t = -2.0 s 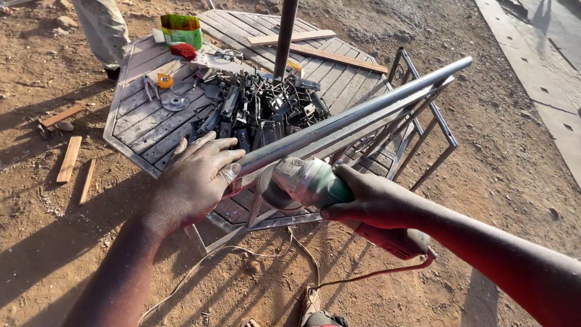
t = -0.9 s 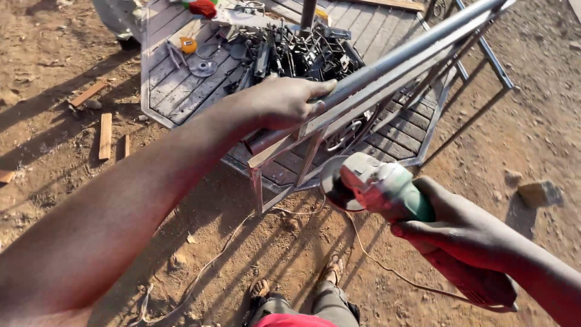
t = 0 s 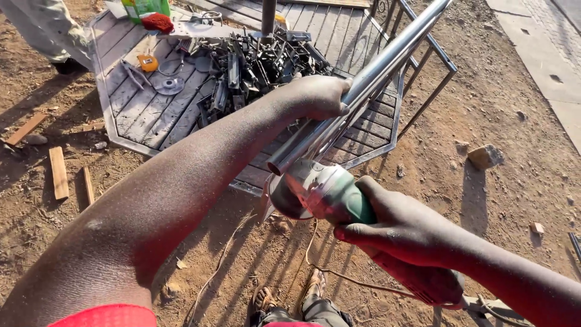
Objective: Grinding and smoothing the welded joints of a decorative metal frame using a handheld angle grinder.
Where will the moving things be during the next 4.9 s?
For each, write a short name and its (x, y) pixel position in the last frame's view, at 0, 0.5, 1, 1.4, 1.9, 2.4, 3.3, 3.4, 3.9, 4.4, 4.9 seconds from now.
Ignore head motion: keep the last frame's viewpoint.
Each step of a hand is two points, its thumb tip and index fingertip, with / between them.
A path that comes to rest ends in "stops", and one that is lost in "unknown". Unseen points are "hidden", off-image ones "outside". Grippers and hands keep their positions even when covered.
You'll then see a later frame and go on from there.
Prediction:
green corded angle grinder: (356, 207) (385, 193) (457, 131) (416, 117) (473, 60) (421, 112) (454, 99) (438, 109) (443, 112) (408, 162) (506, 71)
decorative steel railing frame with round top tube: (350, 114) (350, 117) (367, 99) (354, 114) (384, 100) (373, 106) (407, 106) (391, 114) (387, 121) (407, 106) (411, 120)
left hand: (348, 110)/(348, 94) (350, 111)/(353, 83) (297, 158)/(293, 133) (302, 167)/(292, 139) (309, 178)/(300, 146) (293, 177)/(286, 151) (312, 185)/(304, 154) (309, 184)/(301, 154) (300, 194)/(284, 167) (325, 188)/(311, 171) (332, 209)/(326, 191)
right hand: (340, 234)/(356, 208) (372, 216)/(385, 200) (435, 139)/(446, 124) (403, 138)/(415, 112) (449, 75)/(462, 60) (407, 129)/(426, 112) (438, 117)/(458, 106) (430, 126)/(449, 114) (432, 129)/(449, 115) (403, 194)/(422, 159) (485, 93)/(491, 78)

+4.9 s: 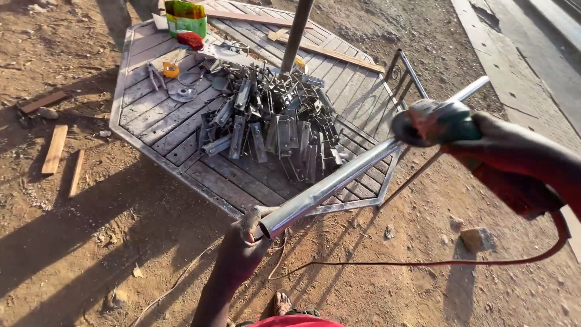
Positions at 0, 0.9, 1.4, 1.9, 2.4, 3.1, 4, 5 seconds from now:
green corded angle grinder: (468, 136) (443, 151) (442, 141) (500, 96) (505, 80) (516, 83) (468, 126) (443, 131)
decorative steel railing frame with round top tube: (372, 161) (362, 152) (356, 149) (381, 129) (406, 117) (416, 119) (418, 115) (375, 127)
left hand: (278, 232)/(277, 212) (269, 221)/(262, 211) (259, 216)/(240, 218) (338, 192)/(318, 173) (410, 109)/(392, 107) (397, 118)/(400, 116) (408, 102)/(395, 107) (314, 114)/(286, 149)
right hand: (446, 152)/(455, 141) (425, 163)/(435, 150) (426, 154)/(438, 138) (493, 89)/(493, 91) (495, 80)/(497, 77) (506, 84)/(510, 77) (463, 128)/(461, 125) (433, 130)/(439, 127)

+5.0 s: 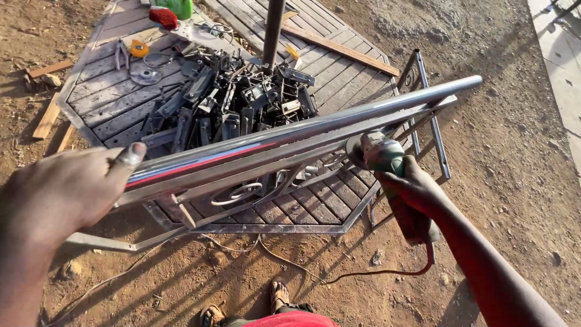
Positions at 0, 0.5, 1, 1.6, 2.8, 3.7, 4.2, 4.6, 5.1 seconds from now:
green corded angle grinder: (396, 177) (260, 218) (241, 227) (375, 224) (295, 258) (293, 245) (288, 249) (260, 249) (280, 250)
decorative steel railing frame with round top tube: (272, 163) (245, 174) (235, 169) (254, 171) (295, 174) (295, 172) (274, 178) (261, 184) (266, 185)
left hand: (141, 141)/(117, 180) (131, 148)/(135, 142) (138, 145)/(134, 137) (167, 181)/(121, 168) (221, 211)/(194, 207) (206, 208)/(202, 205) (216, 185)/(208, 188) (198, 171)/(208, 191) (196, 183)/(208, 183)
right hand: (378, 174)/(396, 171) (246, 244)/(267, 212) (221, 252)/(247, 216) (363, 224)/(373, 218) (289, 270)/(298, 257) (286, 252)/(296, 244) (278, 258)/(294, 251) (255, 260)/(268, 247) (272, 261)/(291, 249)

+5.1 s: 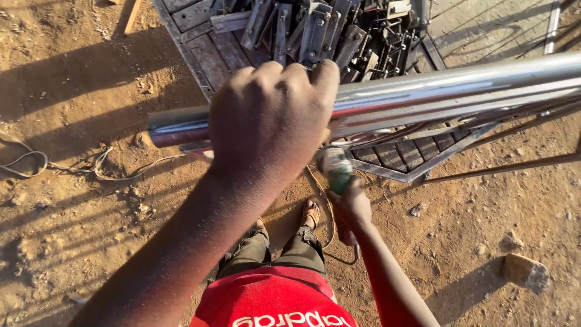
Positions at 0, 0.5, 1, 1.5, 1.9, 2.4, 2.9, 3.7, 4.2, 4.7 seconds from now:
green corded angle grinder: (340, 183) (316, 205) (271, 192) (264, 200) (251, 198) (263, 199) (301, 267) (319, 249) (304, 232) (276, 256)
decorative steel railing frame with round top tube: (390, 118) (341, 131) (323, 130) (323, 132) (319, 128) (327, 145) (314, 116) (325, 78) (281, 71) (263, 82)
left hand: (292, 92)/(310, 96) (273, 152)/(254, 119) (272, 142)/(241, 111) (279, 151)/(250, 113) (283, 151)/(259, 113) (282, 151)/(262, 110) (135, 56)/(120, 37) outside outside (103, 15)/outside
right hand: (329, 192)/(351, 186) (306, 218)/(323, 205) (256, 199)/(277, 190) (252, 215)/(272, 199) (243, 194)/(266, 192) (256, 213)/(272, 199) (286, 269)/(305, 262) (304, 250)/(318, 248) (293, 230)/(309, 228) (266, 249)/(279, 252)

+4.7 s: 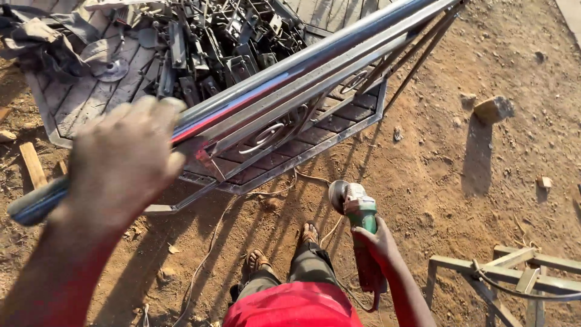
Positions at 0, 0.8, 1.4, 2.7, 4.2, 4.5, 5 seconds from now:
green corded angle grinder: (363, 227) (407, 164) (384, 114) (360, 123) (359, 121) (360, 139) (352, 134)
decorative steel railing frame with round top tube: (290, 107) (378, 56) (413, 24) (406, 16) (357, 47) stops
left hand: (171, 149)/(170, 118) (340, 36)/(337, 41) (407, 23)/(387, 12) (388, 3)/(393, 2) (391, 1)/(395, 1) outside outside
right hand: (353, 228)/(362, 224) (402, 169)/(401, 171) (374, 121)/(379, 118) (357, 134)/(366, 125) (357, 131)/(361, 122) (358, 148)/(360, 140) (354, 146)/(354, 135)

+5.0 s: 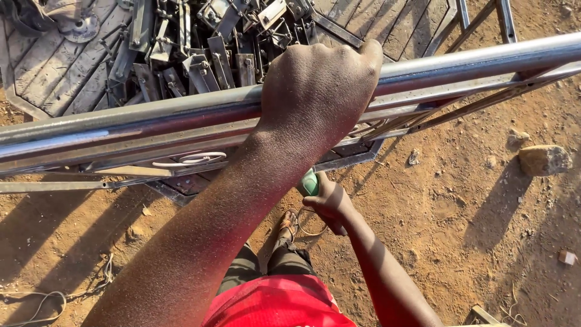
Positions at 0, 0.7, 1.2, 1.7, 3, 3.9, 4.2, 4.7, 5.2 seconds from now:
green corded angle grinder: (310, 185) (327, 177) (323, 175) (322, 181) (364, 213) (380, 180) (376, 185) (380, 191) (377, 191)
decorative steel railing frame with round top tube: (281, 125) (281, 122) (284, 116) (286, 113) (332, 114) (371, 134) (375, 135) (376, 138) (383, 145)
left hand: (347, 69)/(356, 75) (347, 65)/(354, 67) (346, 55)/(351, 62) (338, 52)/(348, 56) (286, 68)/(292, 76) (367, 106)/(365, 94) (368, 93)/(365, 98) (364, 99)/(364, 101) (385, 109)/(376, 113)
right hand: (305, 202)/(314, 185) (316, 184)/(332, 179) (313, 185)/(330, 173) (311, 189)/(324, 179) (351, 220)/(365, 205) (371, 178)/(373, 187) (364, 190)/(371, 199) (369, 193)/(381, 197) (364, 199)/(383, 198)

